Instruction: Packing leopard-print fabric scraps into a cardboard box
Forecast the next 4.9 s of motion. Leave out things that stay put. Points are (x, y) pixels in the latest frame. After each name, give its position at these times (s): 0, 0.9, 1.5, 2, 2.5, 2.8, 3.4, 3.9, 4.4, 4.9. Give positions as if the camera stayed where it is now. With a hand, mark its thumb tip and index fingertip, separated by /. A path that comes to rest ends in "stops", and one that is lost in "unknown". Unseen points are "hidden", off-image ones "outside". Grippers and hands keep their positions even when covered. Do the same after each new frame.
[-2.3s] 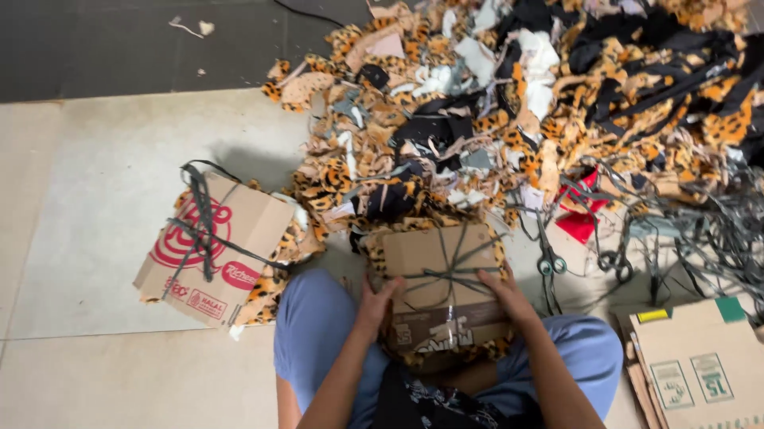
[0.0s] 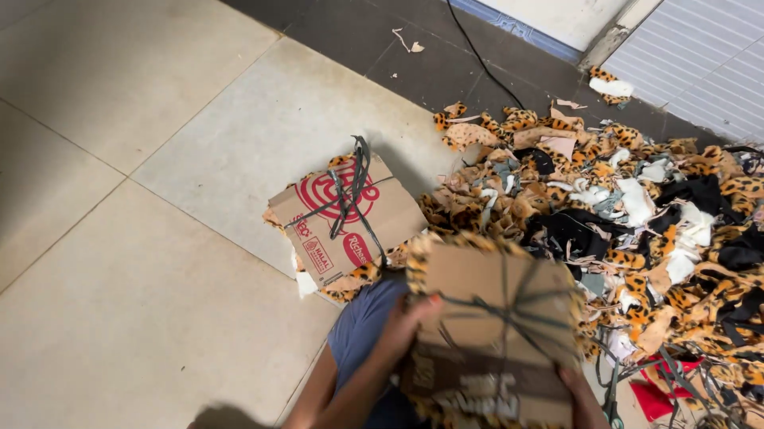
tied cardboard bundle with brown stripe: (495, 334) (349, 206) (357, 201) stops
square cardboard sheet with green print: outside outside outside outside outside outside outside outside (498, 343) (548, 379)
small leopard-print scrap: hidden (451, 394) (451, 394) (451, 394) (493, 409) (555, 401) (555, 401) (555, 401) hidden hidden
left hand: (436, 301)/(432, 286) (304, 193)/(292, 214) (281, 215)/(288, 233) (459, 347)/(453, 326) (480, 414)/(480, 386) outside outside (597, 411)/(595, 398) (457, 345)/(440, 326) (491, 320)/(499, 311)
right hand: (548, 356)/(538, 350) (413, 194)/(439, 193) (460, 246)/(470, 255) (514, 428)/(515, 419) outside/(525, 424) outside outside outside (521, 391)/(530, 380) (605, 396)/(609, 384)

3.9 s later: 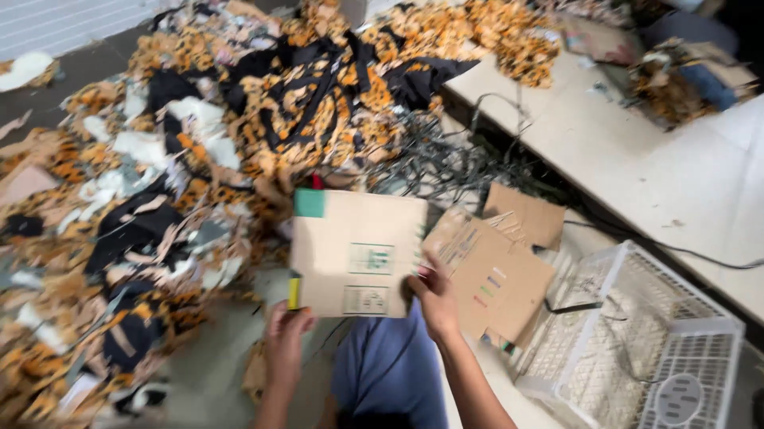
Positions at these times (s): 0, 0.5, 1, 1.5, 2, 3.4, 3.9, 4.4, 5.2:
square cardboard sheet with green print: (357, 254) (251, 350) (260, 359) (276, 338) (277, 339) (284, 349) stops
small leopard-print scrap: (254, 369) hidden hidden hidden (187, 417) (194, 384) stops
bunch of black and leopard-print scraps: (134, 334) (134, 334) (134, 334) (134, 334) (134, 334) (134, 334) (163, 274) (115, 267) (86, 282)
left hand: (307, 312)/(300, 305) (230, 403)/(213, 407) (167, 404)/(164, 386) (223, 395)/(233, 386) outside/(156, 428) (233, 386)/(215, 379) (159, 325)/(167, 306) (54, 307)/(61, 287) (37, 331)/(10, 359)
right hand: (411, 280)/(424, 258) (305, 340)/(304, 321) (298, 298)/(289, 291) (314, 322)/(316, 304) (311, 322)/(312, 300) (180, 322)/(178, 285) (239, 283)/(199, 274) (198, 228)/(173, 236) (142, 246)/(162, 205)

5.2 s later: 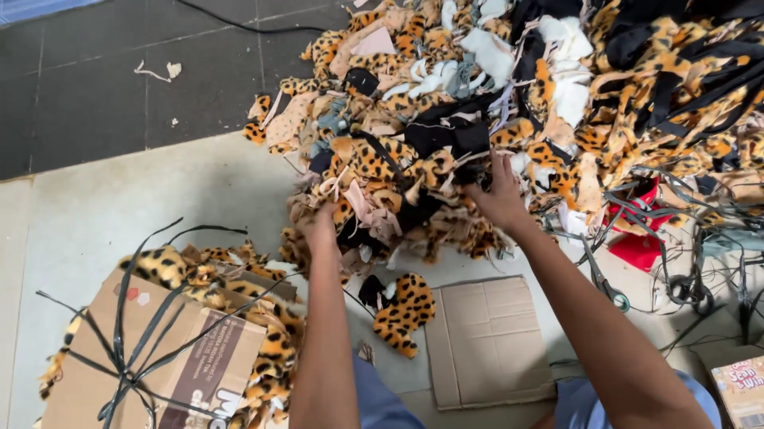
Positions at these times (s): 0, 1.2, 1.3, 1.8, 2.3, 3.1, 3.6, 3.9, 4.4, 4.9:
square cardboard sheet with green print: (487, 342) (487, 342) (487, 342) (487, 342) (487, 342) (487, 342) (487, 342) (487, 329) (489, 321) (489, 321)
bunch of black and leopard-print scraps: (394, 191) (375, 177) (375, 177) (375, 177) (375, 177) hidden hidden hidden hidden hidden
bunch of pink and leopard-print scraps: (374, 45) (374, 45) (374, 45) (379, 61) outside (353, 227) (348, 225) (344, 202) (350, 259) (356, 261)
left hand: (338, 207)/(307, 214) (354, 58)/(303, 64) (330, 54)/(274, 81) (380, 71)/(350, 64) (373, 13)/outside (356, 258)/(324, 241) (403, 255)/(369, 209) (373, 208)/(360, 203) (407, 242)/(394, 235) (613, 129)/(551, 99)
right hand: (461, 186)/(488, 148) (431, 68)/(450, 30) (424, 55)/(450, 14) (383, 83)/(385, 46) (373, 29)/outside (432, 243)/(413, 210) (491, 328)/(496, 279) (503, 348)/(515, 301) (513, 271)/(512, 251) (546, 161)/(549, 144)

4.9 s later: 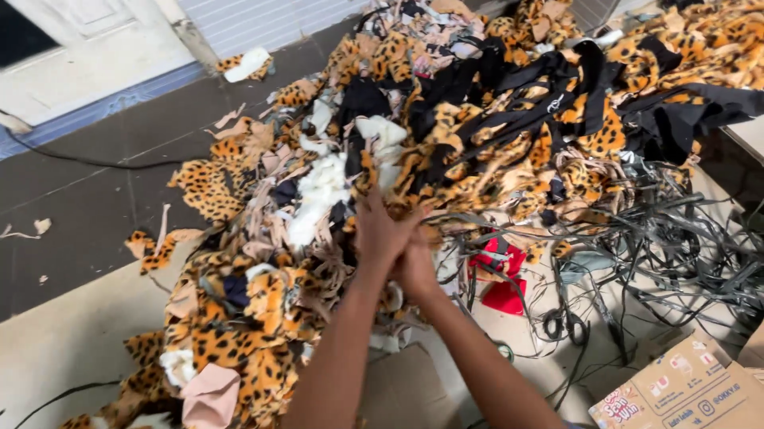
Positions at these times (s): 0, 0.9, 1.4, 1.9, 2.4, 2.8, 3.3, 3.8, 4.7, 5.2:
bunch of pink and leopard-print scraps: (212, 391) (212, 391) (212, 391) (212, 391) (212, 391) (212, 391) (238, 395) (132, 406) (171, 408) (171, 408)
bunch of white scraps and pink strips: (316, 197) (330, 195) (320, 184) (240, 189) (196, 256) (206, 301) (228, 285) stops
leopard-print piece with tan backing: hidden hidden hidden hidden hidden hidden hidden (245, 393) (275, 386) (354, 414)
left hand: (424, 210)/(376, 190) (324, 218)/(317, 198) (333, 210)/(287, 192) (177, 201)/(170, 180) (65, 243)/(82, 215) (119, 321)/(120, 310) (244, 415)/(227, 396) (174, 415)/(130, 413) (250, 409)/(245, 382) outside/(329, 388)
right hand: (391, 244)/(391, 227) (451, 217)/(454, 204) (341, 229)/(348, 171) (304, 176)/(289, 169) (259, 218)/(243, 210) (242, 324)/(222, 292) outside/(260, 398) (249, 416)/(285, 382) (307, 349)/(308, 340) (379, 387)/(378, 366)

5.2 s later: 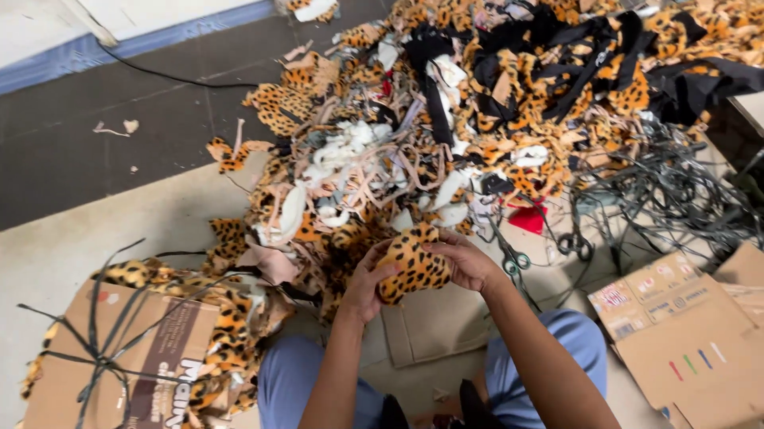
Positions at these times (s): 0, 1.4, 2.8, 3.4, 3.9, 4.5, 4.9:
square cardboard sheet with green print: (439, 316) (439, 316) (433, 295) stops
leopard-print piece with tan backing: (412, 263) (444, 310) (439, 277) (441, 304) (405, 257) stops
left hand: (400, 264)/(395, 242) (403, 244)/(401, 228) (403, 299)/(386, 289) (418, 307)/(426, 263) (393, 286)/(398, 275) (419, 340)/(420, 337) (380, 269)/(366, 268)
right hand: (432, 247)/(428, 240) (454, 289)/(452, 284) (463, 264)/(461, 261) (460, 281)/(445, 274) (447, 266)/(434, 260) (430, 280)/(423, 263) (426, 271)/(443, 250)

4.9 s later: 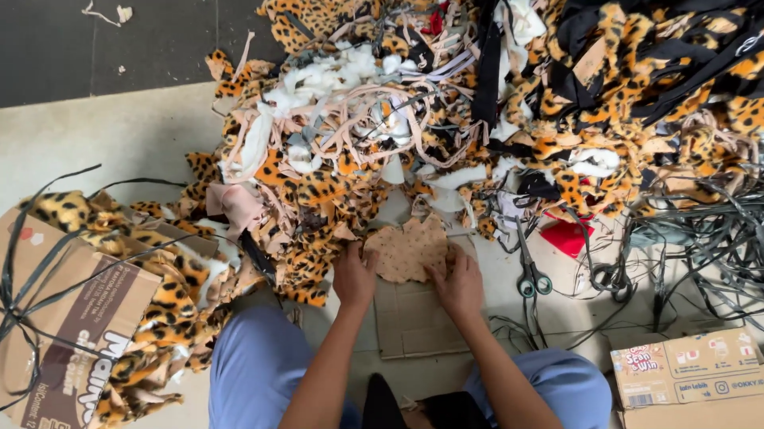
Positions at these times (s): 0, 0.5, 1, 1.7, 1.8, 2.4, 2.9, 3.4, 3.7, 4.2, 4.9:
leopard-print piece with tan backing: (408, 249) (406, 256) (415, 259) (412, 258) (410, 258) (413, 257) (406, 265) stops
leopard-print piece with tan backing: hidden hidden hidden hidden hidden hidden (315, 191) (347, 218) (402, 271) (422, 310) (449, 275)
left hand: (374, 254)/(360, 248) (371, 261)/(368, 261) (373, 267)/(371, 266) (405, 280)/(404, 255) (408, 280)/(402, 253) (408, 279)/(400, 251) (304, 191)/(302, 187) (326, 225)/(319, 204) (387, 271)/(389, 261) (407, 291)/(405, 287) (427, 275)/(423, 270)
right hand: (427, 268)/(453, 248) (433, 267)/(443, 268) (444, 267)/(452, 268) (413, 282)/(425, 250) (413, 281)/(425, 249) (413, 282)/(422, 250) (318, 200)/(317, 177) (369, 202)/(359, 197) (409, 283)/(423, 245) (442, 300)/(437, 290) (471, 261)/(471, 265)

